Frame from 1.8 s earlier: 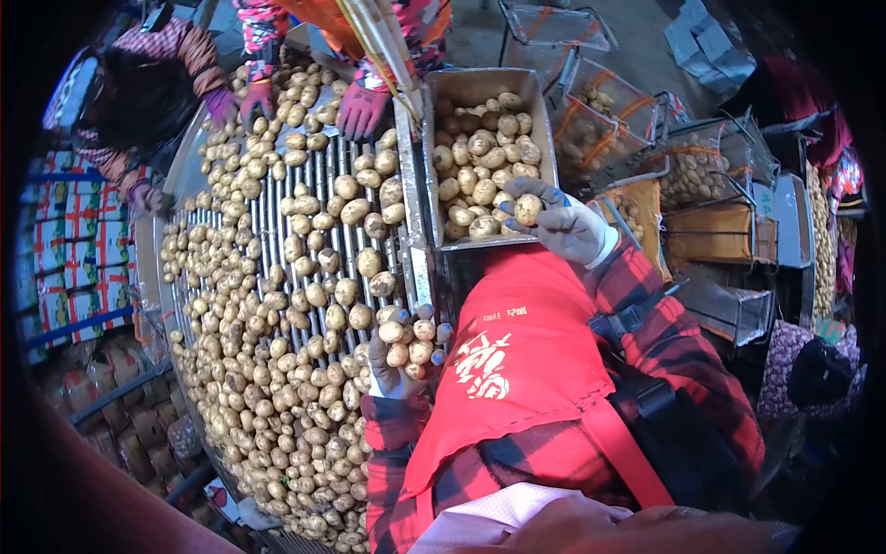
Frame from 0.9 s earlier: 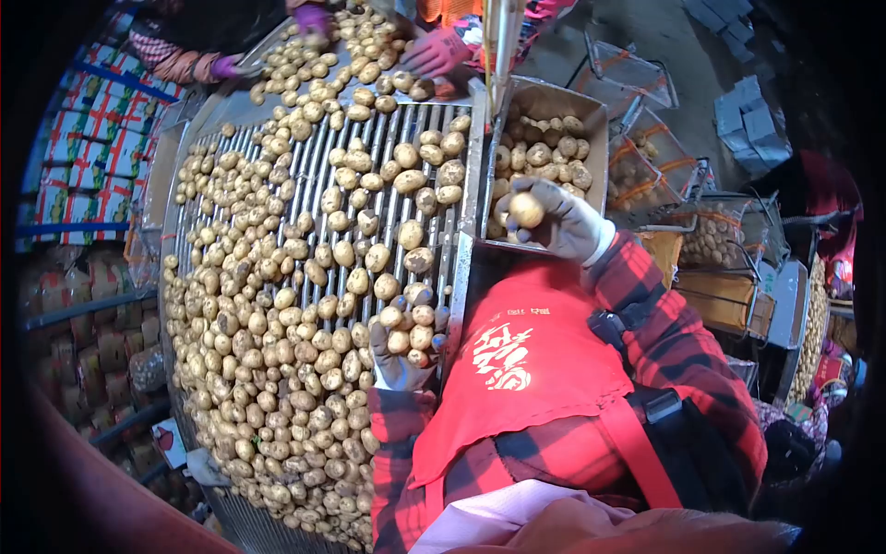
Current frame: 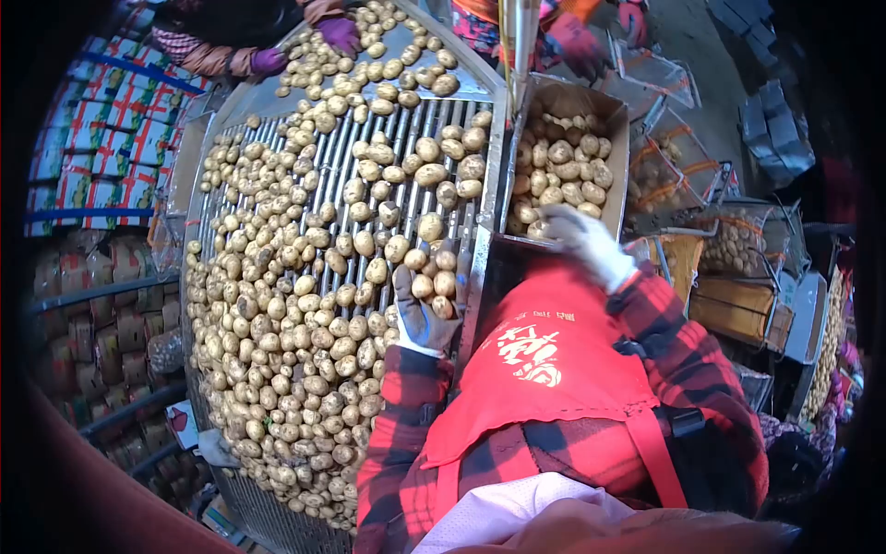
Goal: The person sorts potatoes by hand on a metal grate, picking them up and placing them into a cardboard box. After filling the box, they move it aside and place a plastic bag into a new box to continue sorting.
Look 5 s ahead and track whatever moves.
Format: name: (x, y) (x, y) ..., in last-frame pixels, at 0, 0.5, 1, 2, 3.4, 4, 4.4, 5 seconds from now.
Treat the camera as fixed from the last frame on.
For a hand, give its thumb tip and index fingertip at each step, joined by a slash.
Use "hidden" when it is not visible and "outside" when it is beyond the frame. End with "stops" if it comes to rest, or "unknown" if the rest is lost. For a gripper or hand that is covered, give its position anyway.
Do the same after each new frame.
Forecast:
handful of small potatoes: (433, 278) (393, 248) (440, 199) hidden hidden hidden hidden hidden
left hand: (394, 269)/(425, 248) (376, 256)/(368, 235) (356, 218)/(364, 199) (499, 224)/(497, 189) (400, 201)/(371, 184) (437, 275)/(412, 255) (428, 289)/(413, 269) (333, 305)/(350, 285)
right hand: (555, 227)/(544, 210) (391, 240)/(373, 229) (460, 166)/(428, 168) (585, 96)/(585, 85) (385, 134)/(363, 120) (315, 196)/(293, 186) (315, 204)/(291, 207) (311, 268)/(305, 261)

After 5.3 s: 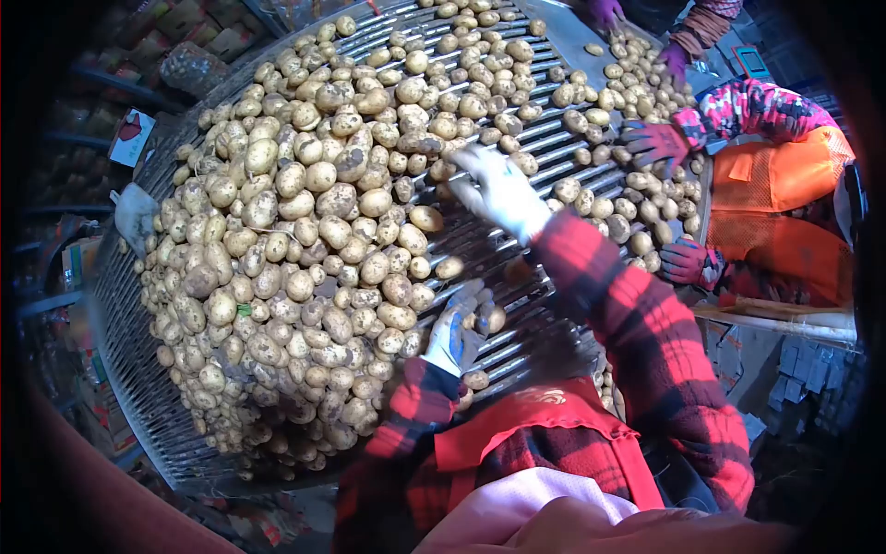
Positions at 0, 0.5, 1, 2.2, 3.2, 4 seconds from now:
handful of small potatoes: hidden hidden (468, 317) (465, 304) (512, 324) (498, 309)
left hand: (470, 301)/(474, 284) (462, 302)/(461, 276) (464, 287)/(474, 278) (459, 271)/(467, 268) (524, 292)/(530, 281) (494, 280)/(502, 258)
right hand: (452, 186)/(450, 159) (497, 257)/(487, 228) (515, 173)/(505, 146) (436, 220)/(430, 198) (586, 205)/(582, 191) (530, 236)/(526, 210)

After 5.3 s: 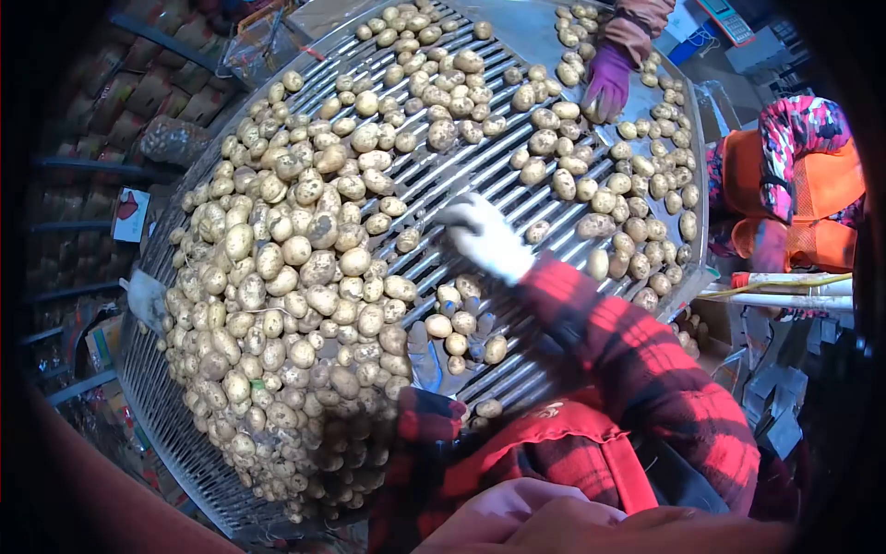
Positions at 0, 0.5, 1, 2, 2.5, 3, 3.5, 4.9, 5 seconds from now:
handful of small potatoes: (453, 327) (457, 326) (465, 328) (627, 358) (691, 367) hidden hidden hidden hidden
small yellow potato: hidden hidden hidden hidden hidden hidden hidden (731, 343) (762, 339)
left hand: (427, 313)/(456, 292) (422, 313)/(453, 290) (437, 316)/(456, 293) (621, 358)/(628, 312) (681, 360)/(676, 320) (611, 371)/(623, 347) (609, 375)/(614, 348) (601, 392)/(620, 369) (595, 392)/(615, 370)
right hand: (457, 226)/(446, 212) (512, 147)/(512, 147) (537, 317)/(516, 289) (652, 346)/(633, 345) (706, 365)/(698, 362) (778, 332)/(775, 318) (635, 328)/(621, 313) (736, 348)/(733, 339) (757, 341)/(761, 336)

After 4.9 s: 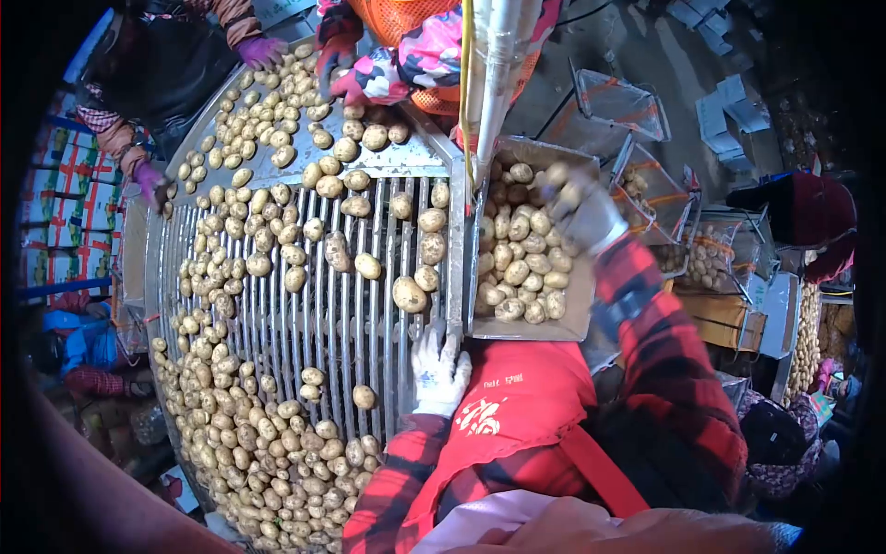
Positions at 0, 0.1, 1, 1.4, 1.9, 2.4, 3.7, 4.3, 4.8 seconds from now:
small yellow potato: (556, 176) (601, 122) hidden hidden hidden hidden hidden hidden hidden
left hand: (465, 355)/(455, 327) (465, 358)/(456, 329) (375, 384)/(347, 377) (377, 381)/(352, 374) (373, 381)/(347, 374) (356, 320)/(328, 305) (445, 368)/(439, 342) (441, 414)/(427, 393) (386, 495)/(371, 487)
right hand: (567, 172)/(554, 170) (595, 133)/(597, 122) (325, 266)/(290, 264) (279, 233)/(264, 232) (304, 340)/(294, 330) (342, 194)/(332, 165) (480, 326)/(452, 313) (517, 261)/(515, 238) (427, 456)/(393, 462)

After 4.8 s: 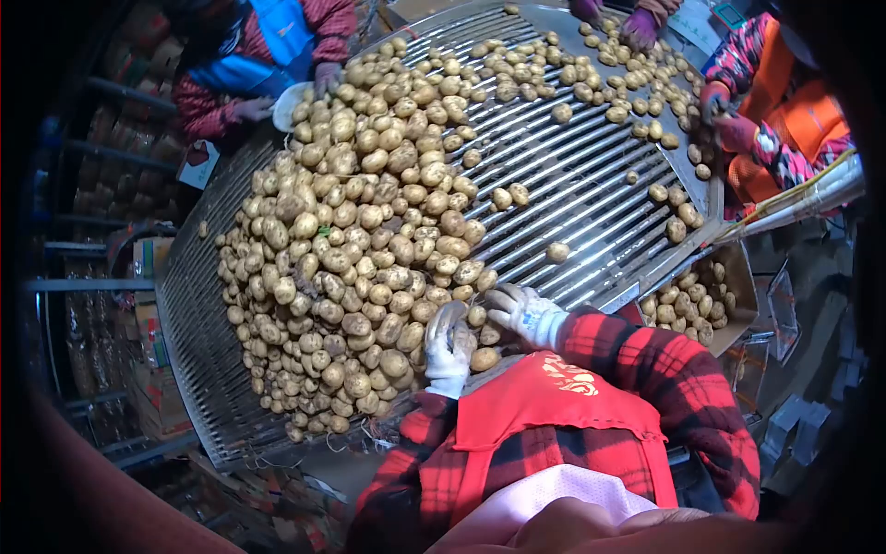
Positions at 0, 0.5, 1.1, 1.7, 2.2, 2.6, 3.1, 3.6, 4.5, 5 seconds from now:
left hand: (464, 325)/(460, 306) (443, 258)/(428, 232) (274, 239)/(259, 236) (358, 207)/(325, 199) (545, 170)/(513, 144) (510, 216)/(498, 190) (582, 236)/(575, 207) (574, 266)/(578, 249) (516, 231)/(534, 227) (511, 243)/(521, 237)
right hand: (516, 340)/(492, 312) (576, 265)/(564, 246) (362, 185)/(347, 167) (380, 187)/(380, 173) (563, 167)/(558, 125) (583, 237)/(581, 208) (577, 237)/(574, 215) (593, 171)/(596, 145) (538, 254)/(531, 227) (493, 121)/(479, 91)

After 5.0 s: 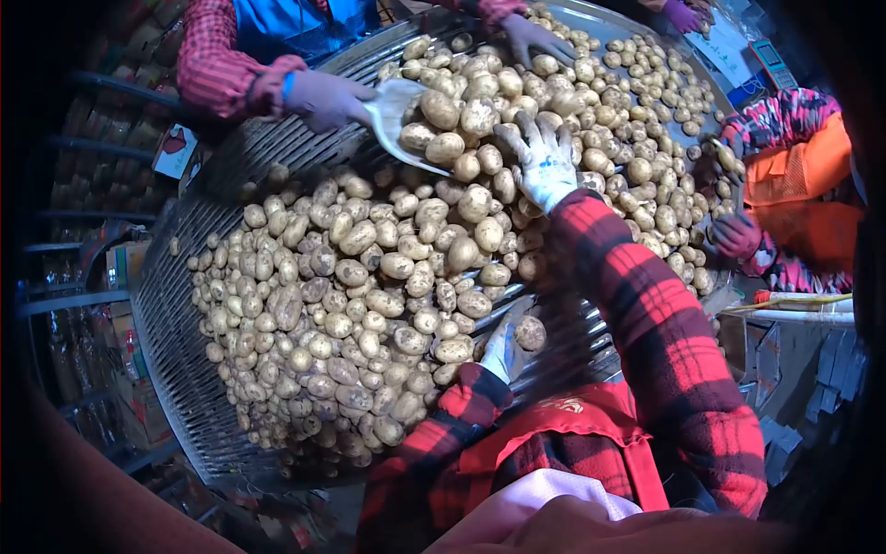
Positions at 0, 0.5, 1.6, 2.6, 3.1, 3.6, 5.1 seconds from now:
large dirt-speckled potato: (529, 332) (521, 347) (518, 363) (579, 408) hidden hidden hidden
large pale potato: hidden hidden (538, 331) (608, 390) hidden hidden hidden
dark blemished potato: hidden hidden hidden (631, 421) (637, 435) (741, 426) hidden
left hand: (517, 310)/(527, 299) (504, 320)/(521, 315) (517, 324)/(537, 301) (609, 372)/(620, 364) (664, 424)/(684, 407) (591, 397)/(613, 372) (599, 370)/(613, 352)
right hand: (514, 167)/(502, 129) (540, 270)/(533, 238) (586, 190)/(595, 171) (638, 406)/(627, 397) (640, 428)/(644, 405) (742, 422)/(739, 419) (705, 337)/(692, 309)

